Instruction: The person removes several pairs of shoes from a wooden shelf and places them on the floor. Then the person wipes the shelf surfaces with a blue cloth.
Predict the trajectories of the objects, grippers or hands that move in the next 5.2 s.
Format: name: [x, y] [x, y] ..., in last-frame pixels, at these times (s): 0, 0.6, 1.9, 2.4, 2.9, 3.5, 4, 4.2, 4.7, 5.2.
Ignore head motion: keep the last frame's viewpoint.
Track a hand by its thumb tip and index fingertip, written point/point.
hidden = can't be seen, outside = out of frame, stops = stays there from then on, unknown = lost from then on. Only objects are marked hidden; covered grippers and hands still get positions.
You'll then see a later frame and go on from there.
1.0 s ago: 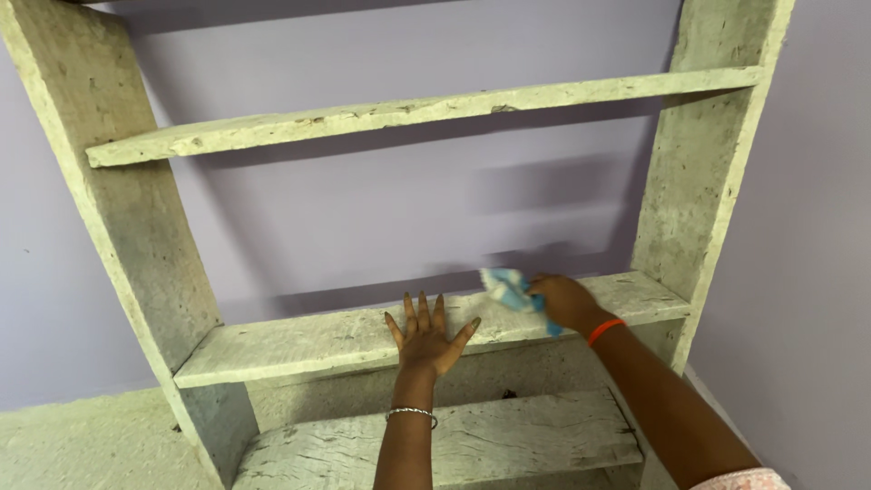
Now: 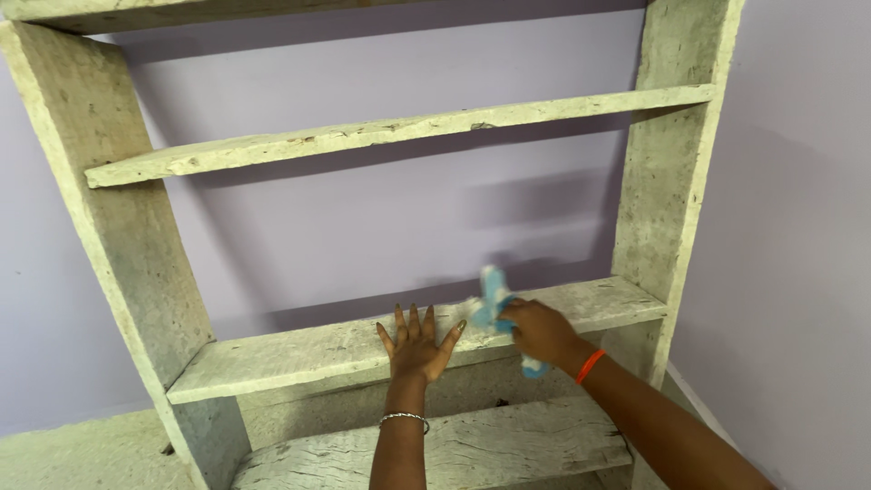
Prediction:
blue and white cloth: [499, 313] [503, 296] [428, 331] [447, 342] [451, 336] [410, 320] [385, 322] [307, 333] [429, 329] [415, 336]
left hand: [461, 326]/[431, 304] [459, 325]/[428, 302] [388, 318]/[388, 313] [452, 339]/[440, 325] [441, 360]/[443, 338] [411, 336]/[398, 314] [379, 343]/[381, 330] [312, 357]/[304, 342] [449, 344]/[435, 319] [406, 354]/[410, 335]
right hand: [516, 329]/[502, 319] [511, 313]/[503, 303] [459, 279]/[451, 282] [460, 278]/[448, 282] [460, 278]/[449, 283] [456, 279]/[444, 290] [456, 280]/[444, 295] [457, 281]/[445, 298] [452, 283]/[444, 301] [450, 283]/[443, 304]

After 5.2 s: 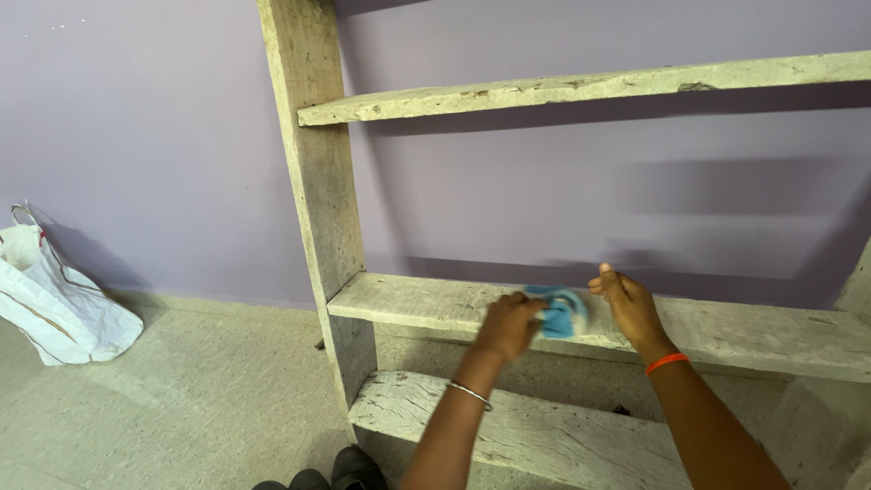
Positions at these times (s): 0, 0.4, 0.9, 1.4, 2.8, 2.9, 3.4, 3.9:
blue and white cloth: [555, 312] [464, 287] [548, 300] [556, 295] [509, 296] [492, 296] [491, 298] [487, 292]
left hand: [542, 326]/[550, 309] [451, 304]/[450, 278] [535, 310]/[538, 297] [544, 306]/[545, 280] [476, 294]/[452, 278] stops
right hand: [606, 267]/[591, 287] [603, 266]/[588, 288] [607, 268]/[592, 287] [599, 270]/[591, 289] [520, 312]/[526, 294] [510, 309]/[512, 295] [502, 314]/[507, 304] [498, 290]/[508, 287]

